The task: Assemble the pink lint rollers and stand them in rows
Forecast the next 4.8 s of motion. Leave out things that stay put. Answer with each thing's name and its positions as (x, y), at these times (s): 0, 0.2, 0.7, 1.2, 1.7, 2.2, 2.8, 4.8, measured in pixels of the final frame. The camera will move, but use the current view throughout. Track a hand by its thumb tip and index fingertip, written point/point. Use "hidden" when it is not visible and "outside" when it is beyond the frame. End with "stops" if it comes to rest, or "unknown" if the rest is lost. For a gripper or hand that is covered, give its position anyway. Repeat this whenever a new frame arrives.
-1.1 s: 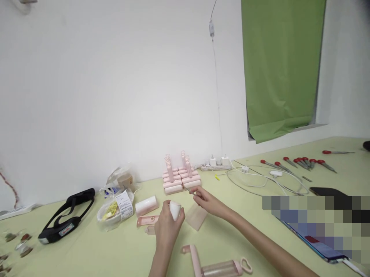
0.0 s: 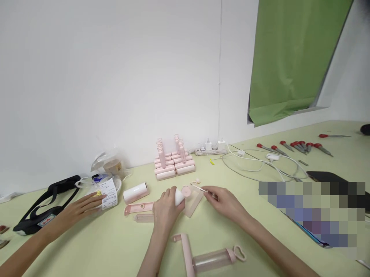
small metal screwdriver: (207, 192) (204, 158) (203, 166) (201, 172) (209, 171) (208, 175) (184, 181) hidden
white lint roll: (177, 198) (181, 190) (182, 171) (173, 165) (197, 194) (180, 189) (159, 183) (159, 183)
translucent roller cover: (194, 202) (194, 202) (194, 202) (194, 202) (199, 203) (181, 195) (159, 189) (159, 189)
left hand: (180, 200)/(177, 192) (186, 191)/(182, 182) (186, 166)/(181, 163) (174, 158)/(167, 152) (202, 199)/(199, 185) (180, 195)/(183, 184) (140, 194)/(137, 185) unknown
right hand: (205, 192)/(199, 191) (203, 168)/(201, 166) (185, 192)/(184, 174) (203, 174)/(199, 172) (211, 174)/(206, 175) (207, 177)/(202, 178) (187, 182)/(186, 184) unknown

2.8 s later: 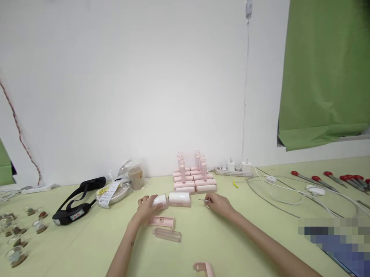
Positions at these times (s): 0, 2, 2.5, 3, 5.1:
small metal screwdriver: (205, 200) hidden (312, 240) (259, 255) (262, 227)
pink roller frame: (208, 269) hidden (230, 231) (244, 207) (244, 207)
clear roller handle: hidden hidden (301, 237) (243, 248) (183, 252)

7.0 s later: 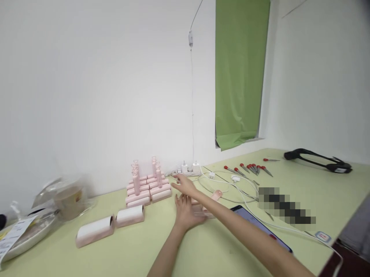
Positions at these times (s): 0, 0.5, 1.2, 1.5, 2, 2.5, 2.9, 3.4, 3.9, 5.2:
small metal screwdriver: (176, 178) (163, 167) (185, 192) (191, 238) (186, 242) (172, 258) (164, 255) (158, 248) (165, 235) (194, 188)
white lint roll: hidden (159, 187) (162, 210) (152, 252) outside outside outside (125, 267) (146, 237) (162, 222)
translucent roller cover: hidden (160, 190) (161, 239) (161, 237) stops
clear roller handle: (202, 215) hidden hidden hidden hidden hidden (210, 248) stops
pink roller frame: (195, 203) (187, 204) stops
clear roller handle: (198, 209) (190, 214) stops
pink roller frame: hidden (158, 181) (164, 199) (167, 245) outside outside outside outside stops
clear roller handle: hidden (166, 166) (183, 189) (199, 239) (183, 275) outside outside outside stops
left hand: (206, 217)/(193, 193) (163, 231)/(154, 214) (153, 257)/(148, 230) (136, 238)/(151, 229) (160, 262)/(157, 252) (162, 271)/(164, 255) (160, 273)/(156, 265) (135, 266)/(124, 265) (147, 243)/(145, 233) (169, 231)/(167, 210)
right hand: (172, 184)/(173, 177) (161, 168)/(164, 166) (176, 189)/(176, 190) (183, 246)/(178, 233) (199, 254)/(187, 238) (186, 268)/(174, 261) (176, 267)/(160, 252) (160, 254)/(148, 244) (175, 243)/(164, 234) (194, 185)/(191, 187)

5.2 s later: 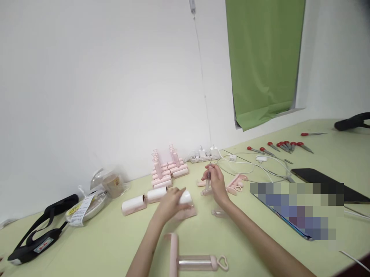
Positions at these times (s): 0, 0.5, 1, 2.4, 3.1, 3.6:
small metal screwdriver: (210, 169) (202, 185) (215, 193) (253, 194) (193, 200) (192, 216)
white lint roll: (183, 199) (143, 214) (133, 214) stops
translucent roller cover: (186, 212) (145, 221) (135, 221) stops
clear roller handle: (219, 212) (219, 212) (220, 200) (226, 196) stops
pink roller frame: (173, 255) (173, 255) (173, 255) (218, 204) (211, 203) (211, 203)
clear roller handle: (195, 263) (195, 263) (195, 263) (251, 196) (173, 222) (189, 228)
left hand: (190, 206)/(187, 189) (145, 220)/(151, 204) (156, 219)/(153, 232) (221, 209)/(220, 204) (173, 205)/(178, 211) (194, 236)/(191, 237)
right hand: (210, 166)/(207, 168) (205, 195)/(206, 191) (217, 204)/(218, 198) (240, 197)/(236, 191) (198, 206)/(193, 196) (194, 221)/(190, 223)

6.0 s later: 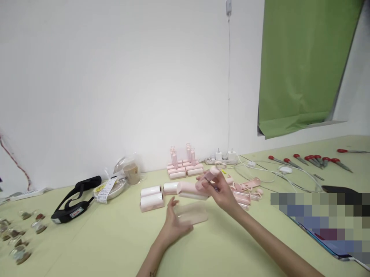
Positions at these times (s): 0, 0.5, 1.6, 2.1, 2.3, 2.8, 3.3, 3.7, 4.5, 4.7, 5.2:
small metal screwdriver: (212, 183) (249, 217) (231, 199) (234, 197) (234, 199) (227, 197) (237, 196) (226, 201) (200, 211) (201, 210) (201, 213)
white lint roll: (193, 195) (191, 217) (219, 211) (222, 207) (221, 209) (219, 207) (226, 202) (231, 201) (180, 213) stops
pink roller frame: (191, 188) (200, 221) (231, 222) (232, 216) (232, 219) (230, 217) hidden hidden (229, 211) stops
clear roller handle: (206, 179) (224, 224) (242, 223) (255, 221) (260, 220) (274, 217) hidden hidden (263, 219) stops
left hand: (188, 223)/(173, 198) (197, 218)/(197, 209) (228, 218)/(219, 213) (228, 215)/(222, 207) (227, 217)/(223, 209) (225, 213)/(217, 209) (226, 211)/(223, 197) (231, 206)/(226, 192) (181, 217)/(179, 202) stops
right hand: (205, 185)/(205, 178) (249, 227)/(240, 216) (242, 208)/(229, 198) (245, 206)/(233, 196) (245, 205)/(231, 195) (236, 205)/(225, 194) (240, 200)/(232, 197) (242, 201)/(236, 202) (203, 211)/(204, 223) stops

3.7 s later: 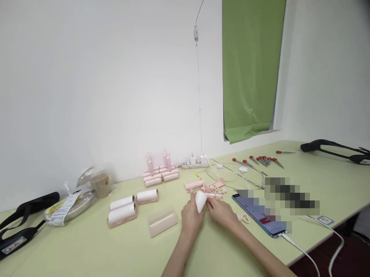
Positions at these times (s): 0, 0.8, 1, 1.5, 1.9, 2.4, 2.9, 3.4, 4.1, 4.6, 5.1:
small metal screwdriver: (195, 202) (170, 216) (171, 215) (171, 218) (174, 217) (174, 219) (181, 175) (156, 218) (148, 218) (195, 174) (189, 217)
white lint roll: (200, 202) (151, 222) (152, 222) (153, 223) (153, 223) (154, 226) (157, 211) (144, 188) (131, 198) (166, 214) (153, 229)
translucent roller cover: (162, 222) (162, 222) (162, 222) (162, 222) (162, 222) (162, 222) (162, 222) (162, 222) (162, 222) (168, 223) (156, 237)
pink roller frame: hidden (194, 212) (194, 212) (194, 212) (194, 212) (194, 212) (194, 212) (194, 212) (194, 212) (194, 212) (187, 216)
left hand: (200, 207)/(196, 194) (152, 226)/(151, 210) (153, 226)/(151, 210) (152, 228)/(152, 211) (153, 229)/(152, 211) (152, 231)/(153, 212) (161, 215)/(158, 201) (150, 186)/(147, 186) (134, 192)/(133, 193) (165, 217)/(167, 203) (153, 234)/(155, 221)
right hand: (208, 201)/(205, 202) (172, 215)/(173, 228) (172, 214)/(173, 226) (173, 216)/(174, 225) (176, 216)/(176, 225) (176, 218)/(178, 227) (175, 182)/(173, 184) (160, 228)/(159, 219) (155, 219)/(155, 217) (194, 180)/(193, 186) (192, 215)/(189, 216)

